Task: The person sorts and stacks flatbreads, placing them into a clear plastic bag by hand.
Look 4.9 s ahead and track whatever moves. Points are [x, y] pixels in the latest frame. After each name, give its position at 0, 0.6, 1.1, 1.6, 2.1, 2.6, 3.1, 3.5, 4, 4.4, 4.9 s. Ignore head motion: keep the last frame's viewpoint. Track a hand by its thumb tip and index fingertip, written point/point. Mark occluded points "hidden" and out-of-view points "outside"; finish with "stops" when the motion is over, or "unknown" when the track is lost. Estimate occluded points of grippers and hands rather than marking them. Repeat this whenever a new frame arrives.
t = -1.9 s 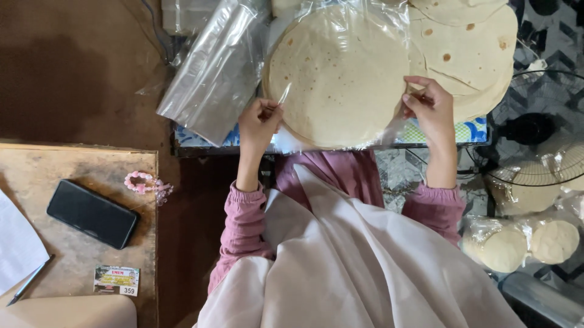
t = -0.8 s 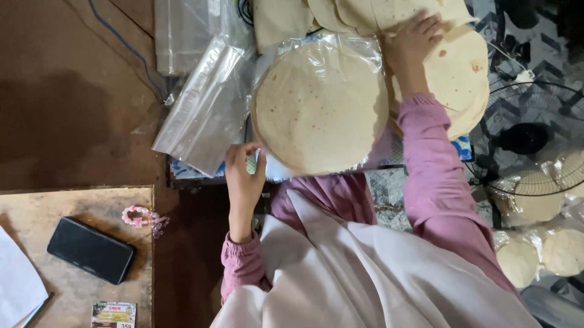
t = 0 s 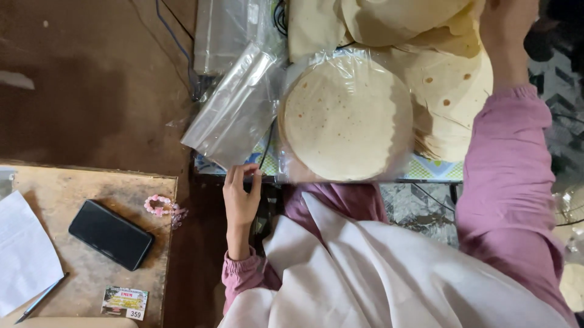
round pale flatbread: [420, 14] [451, 7] [431, 113] [401, 270] [345, 116] [351, 104] [351, 100] [347, 109] stops
clear plastic sheet: hidden hidden hidden hidden hidden hidden hidden hidden [224, 130] [307, 194] [337, 172]
left hand: [257, 172]/[255, 167] [251, 174]/[249, 170] [250, 176]/[247, 170] [371, 246]/[375, 218] [304, 120]/[281, 102] [291, 117]/[272, 101] [292, 152]/[268, 127] [276, 167]/[259, 146] [237, 162]/[232, 160] [296, 221]/[285, 198] [264, 173]/[271, 171]
right hand: [502, 0]/[502, 5] outside unknown

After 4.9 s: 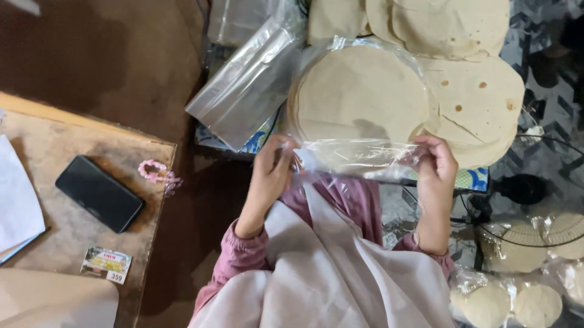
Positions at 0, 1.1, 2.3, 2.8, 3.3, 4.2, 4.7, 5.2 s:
clear plastic sheet: [356, 164] [380, 111] [385, 116] [390, 109] stops
round pale flatbread: [452, 22] [452, 22] [452, 22] [452, 22] [452, 22] outside outside outside
left hand: [293, 146]/[299, 146] [338, 68]/[324, 58] [325, 142]/[310, 119] [400, 124]/[392, 84] [403, 122]/[389, 74] [411, 109]/[397, 59] [402, 108]/[386, 62] [402, 114]/[385, 74]
right hand: [418, 155]/[414, 141] [459, 99]/[477, 84] [451, 157]/[468, 131] [409, 115]/[430, 87] [503, 62]/[534, 56] outside outside outside

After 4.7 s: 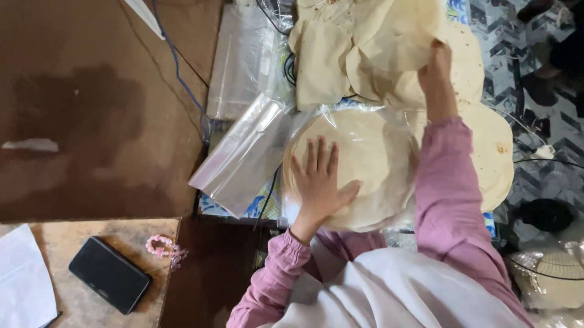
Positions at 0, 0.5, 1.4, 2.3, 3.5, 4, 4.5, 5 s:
round pale flatbread: [401, 32] [357, 116] [355, 171] stops
clear plastic sheet: hidden hidden hidden [236, 160] [241, 156] [242, 168] [251, 210] [334, 208]
folded bundle of clear plastic sheets: [242, 155] [242, 155] [242, 155] [235, 152] [241, 147] [240, 155] [251, 174] [247, 167]
left hand: [359, 184]/[334, 143] [361, 189]/[338, 151] [327, 186]/[320, 160] [244, 183]/[235, 174] [223, 192]/[224, 185] [234, 212]/[221, 202] [218, 187]/[218, 183] [292, 277]/[279, 202]
right hand: [435, 41]/[432, 34] [454, 65]/[456, 59] [392, 181]/[406, 157] [366, 201]/[376, 173] [248, 215]/[244, 210] [240, 213]/[241, 208] [251, 240]/[239, 253] [406, 169]/[393, 167]

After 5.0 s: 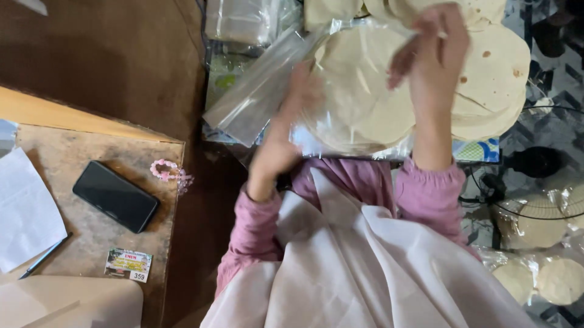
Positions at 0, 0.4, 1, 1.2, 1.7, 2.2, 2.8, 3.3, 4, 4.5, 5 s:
clear plastic sheet: [351, 87] [438, 143] [368, 82] [361, 82] [366, 80] [369, 81] [368, 84] [373, 81] [371, 73] stops
round flatbread with brown spots: [465, 9] [465, 9] [465, 9] [465, 9] [465, 9] [465, 9] [465, 9] [465, 9] [465, 9] outside [431, 10]
left hand: [312, 141]/[298, 76] [395, 172]/[378, 132] [323, 54]/[328, 58] [310, 45]/[310, 44] [323, 62]/[313, 72] [316, 78]/[314, 70] [355, 77]/[349, 46] [382, 93]/[344, 40] [383, 91]/[353, 34] [383, 85]/[350, 30] [381, 85]/[347, 33]
right hand: [434, 22]/[420, 23] outside/[572, 110] [418, 42]/[447, 10] [419, 53]/[443, 14] [431, 84]/[428, 73] [428, 96]/[427, 86] [422, 108]/[424, 90] [428, 118]/[430, 92] [408, 19]/outside outside unknown

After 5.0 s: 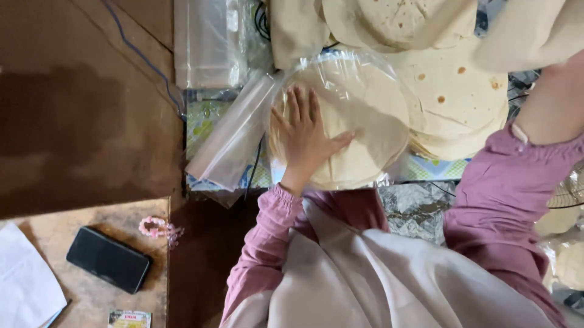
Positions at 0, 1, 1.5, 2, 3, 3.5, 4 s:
round flatbread with brown spots: [395, 42] [340, 119] [340, 122] [343, 127] [345, 126] [345, 119] [347, 123]
left hand: [354, 136]/[309, 90] [310, 121]/[294, 98] [287, 139]/[271, 121] [337, 113]/[328, 92] [341, 81]/[350, 75] [337, 71]/[328, 52] [326, 76]/[320, 66]

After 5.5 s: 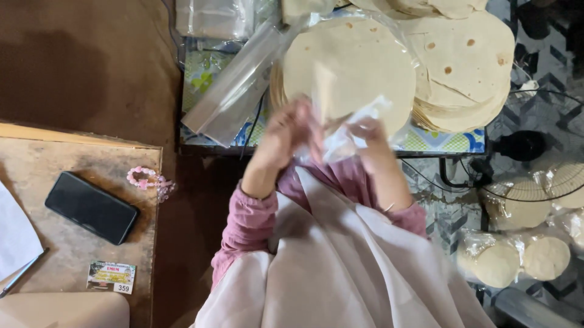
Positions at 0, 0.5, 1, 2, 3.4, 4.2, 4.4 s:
clear plastic sheet: [345, 123] [340, 100] [339, 169] [290, 178] [354, 85] [346, 81] [346, 79]
left hand: [302, 109]/[309, 114] [295, 80]/[310, 57] [337, 101]/[342, 101] [203, 117]/[236, 129] [311, 52]/[267, 1] [287, 66]/[261, 39] [289, 69]/[269, 37]
right hand: [348, 137]/[339, 132] [377, 99]/[361, 104] [336, 131]/[338, 106] [339, 227]/[313, 184] [457, 60]/[449, 22] [407, 68]/[429, 39] [407, 76]/[424, 47]

